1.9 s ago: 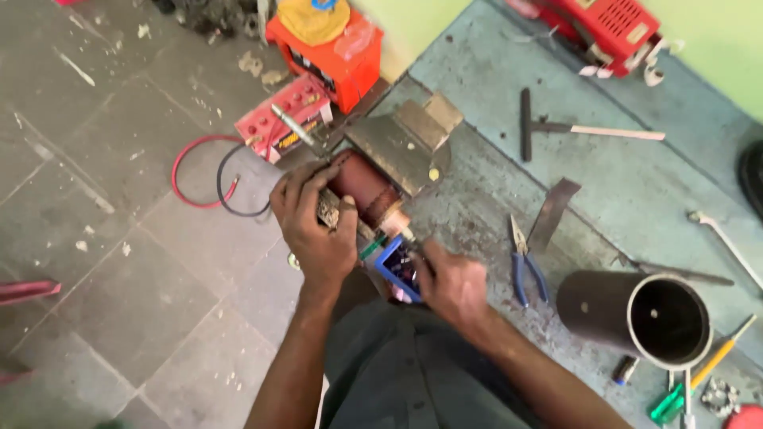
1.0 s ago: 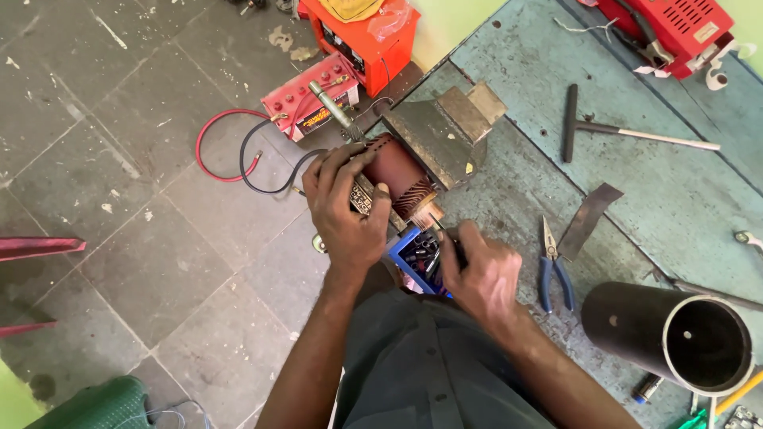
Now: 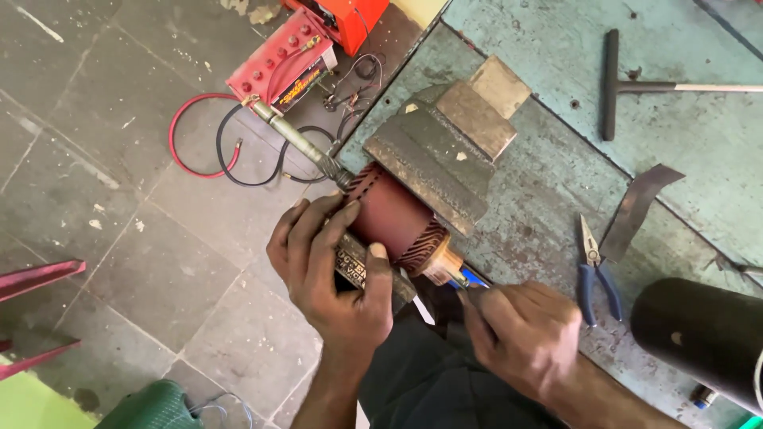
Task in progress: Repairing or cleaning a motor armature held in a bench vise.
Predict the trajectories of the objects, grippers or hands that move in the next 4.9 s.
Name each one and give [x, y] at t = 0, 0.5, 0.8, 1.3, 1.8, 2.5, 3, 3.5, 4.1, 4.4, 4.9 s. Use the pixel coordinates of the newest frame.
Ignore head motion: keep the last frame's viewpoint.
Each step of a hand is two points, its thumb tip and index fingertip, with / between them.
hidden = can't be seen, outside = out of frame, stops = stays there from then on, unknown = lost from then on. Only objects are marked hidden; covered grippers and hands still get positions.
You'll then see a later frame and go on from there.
green hacksaw-blade scraper with dark grip: [472, 300] [474, 302] [480, 299] [479, 301] [479, 298] [468, 305] [480, 302] [479, 297] [471, 293] [465, 286] [457, 290]
left hand: [378, 246]/[352, 206] [378, 252]/[352, 210] [377, 259]/[355, 217] [377, 260]/[356, 221] [377, 261]/[358, 221] [375, 266]/[355, 226] [374, 266]/[352, 227] [370, 260]/[350, 221] [377, 255]/[360, 221] stops
right hand: [466, 297]/[482, 308] [465, 297]/[484, 311] [466, 296]/[480, 297] [466, 299]/[481, 302] [464, 298]/[483, 303] [459, 299]/[478, 312] [462, 294]/[481, 296] [464, 293]/[483, 295] [458, 286]/[478, 291] [455, 287]/[473, 288] [457, 290]/[472, 289]

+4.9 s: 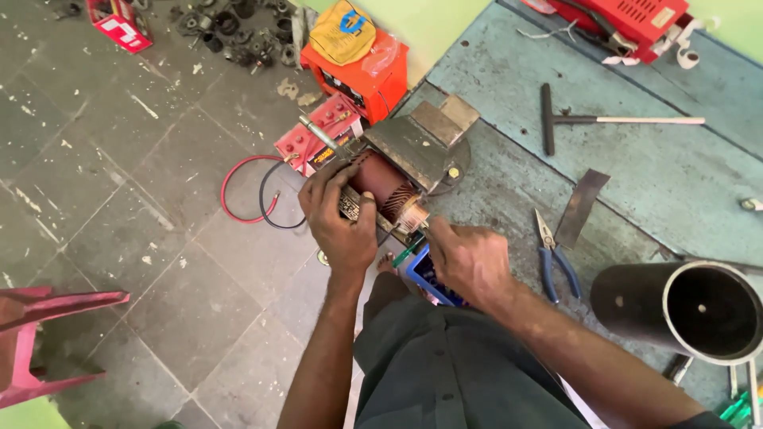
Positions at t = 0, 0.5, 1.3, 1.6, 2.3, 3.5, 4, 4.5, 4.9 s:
green hacksaw-blade scraper with dark grip: [429, 236] [441, 239] [438, 239] [438, 238] [437, 235] [436, 237] [450, 245] [482, 253] [490, 258]
right hand: [429, 237]/[440, 234] [430, 238]/[445, 239] [431, 235]/[442, 234] [427, 233]/[441, 233] [431, 231]/[444, 236] [428, 234]/[443, 234] [436, 243]/[447, 242] [471, 251]/[482, 253] [482, 254]/[491, 248]

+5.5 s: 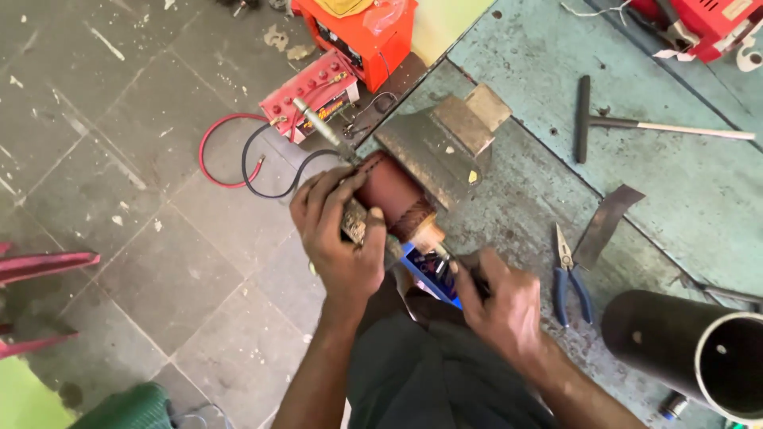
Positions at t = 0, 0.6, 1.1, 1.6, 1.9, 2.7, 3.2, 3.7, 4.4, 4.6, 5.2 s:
green hacksaw-blade scraper with dark grip: [471, 273] [459, 266] [472, 278] [465, 269] [449, 268] [471, 262] [471, 267] [471, 269] [475, 268] [470, 265] [509, 268]
left hand: [374, 211]/[359, 176] [370, 224]/[355, 191] [373, 224]/[355, 192] [377, 223]/[363, 190] [379, 223]/[365, 190] [381, 227]/[364, 192] [380, 227]/[365, 196] [381, 225]/[365, 192] [383, 216]/[369, 181] [384, 215]/[369, 179] [374, 211]/[354, 178]
right hand: [456, 267]/[467, 266] [447, 262]/[459, 262] [457, 273]/[469, 272] [455, 273]/[472, 275] [453, 266]/[463, 273] [459, 264]/[470, 265] [460, 262]/[473, 264] [462, 265]/[472, 267] [463, 267]/[480, 274] [468, 261]/[481, 264] [502, 266]/[511, 258]

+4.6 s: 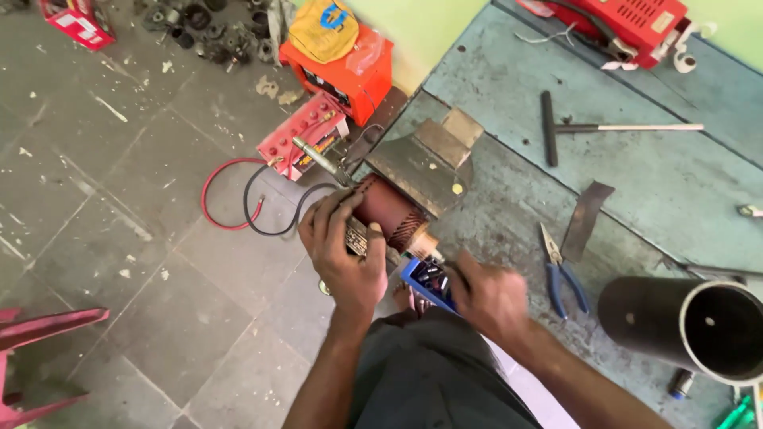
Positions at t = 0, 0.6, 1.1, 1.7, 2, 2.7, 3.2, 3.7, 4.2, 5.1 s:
green hacksaw-blade scraper with dark grip: [453, 269] [486, 268] [488, 268] [431, 276] [422, 287] [417, 290] [422, 294] [419, 291] [416, 285] [478, 305]
left hand: [374, 226]/[359, 196] [365, 224]/[345, 197] [359, 228]/[338, 206] [357, 234]/[343, 206] [350, 244]/[334, 214] [355, 249]/[339, 219] [355, 249]/[336, 219] [353, 249]/[336, 221] stops
right hand: [451, 265]/[462, 267] [481, 272]/[488, 264] [487, 275]/[494, 264] [439, 283]/[434, 270] [432, 287]/[429, 281] [431, 279]/[424, 274] [434, 285]/[430, 280] [430, 284]/[428, 280] [425, 283]/[427, 280] [473, 309]/[477, 282]

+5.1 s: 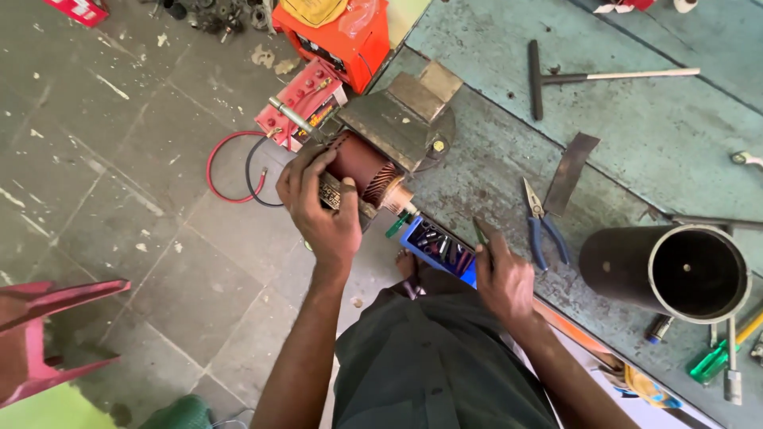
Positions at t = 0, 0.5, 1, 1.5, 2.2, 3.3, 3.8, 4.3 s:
green hacksaw-blade scraper with dark grip: [483, 238] [461, 227] [444, 212] [425, 218] [421, 218] [482, 187] stops
right hand: [481, 245]/[484, 219] [460, 231]/[459, 203] [444, 222]/[440, 194] [431, 230]/[425, 206] [423, 221]/[423, 216] [482, 199]/[483, 179] [595, 178]/[620, 140] unknown

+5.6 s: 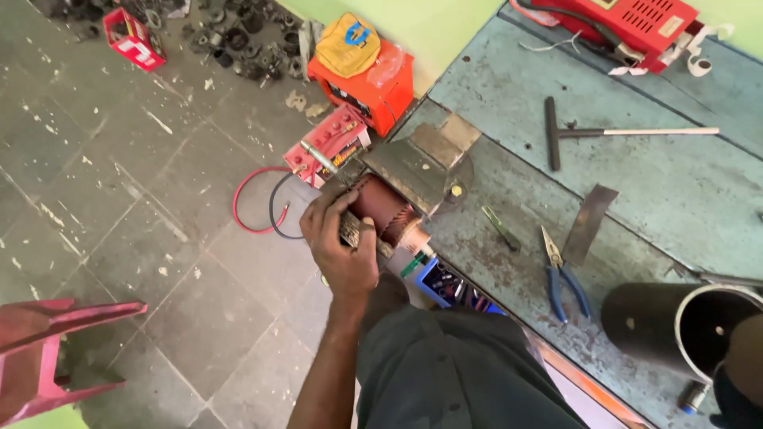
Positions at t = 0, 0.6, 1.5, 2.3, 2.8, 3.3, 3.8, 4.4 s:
green hacksaw-blade scraper with dark grip: [501, 228] [501, 228] [501, 228] [501, 228] [503, 231] [504, 235] [509, 253] [453, 274]
metal vise handle: [320, 280] [320, 280] [320, 280] [350, 288] [357, 291] [343, 283] stops
left hand: [366, 222]/[355, 194] [367, 224]/[352, 196] [293, 273]/[306, 248] [344, 281]/[378, 303] [393, 288]/[395, 291] [361, 278]/[359, 265] [341, 281]/[337, 259] [436, 264]/[373, 209]
right hand: [639, 189]/[639, 177] [591, 261]/[583, 249] [447, 258]/[440, 253] [409, 223]/[409, 228] [493, 226]/[477, 222] [505, 246]/[514, 225] [520, 258]/[510, 249] [451, 273]/[452, 251]

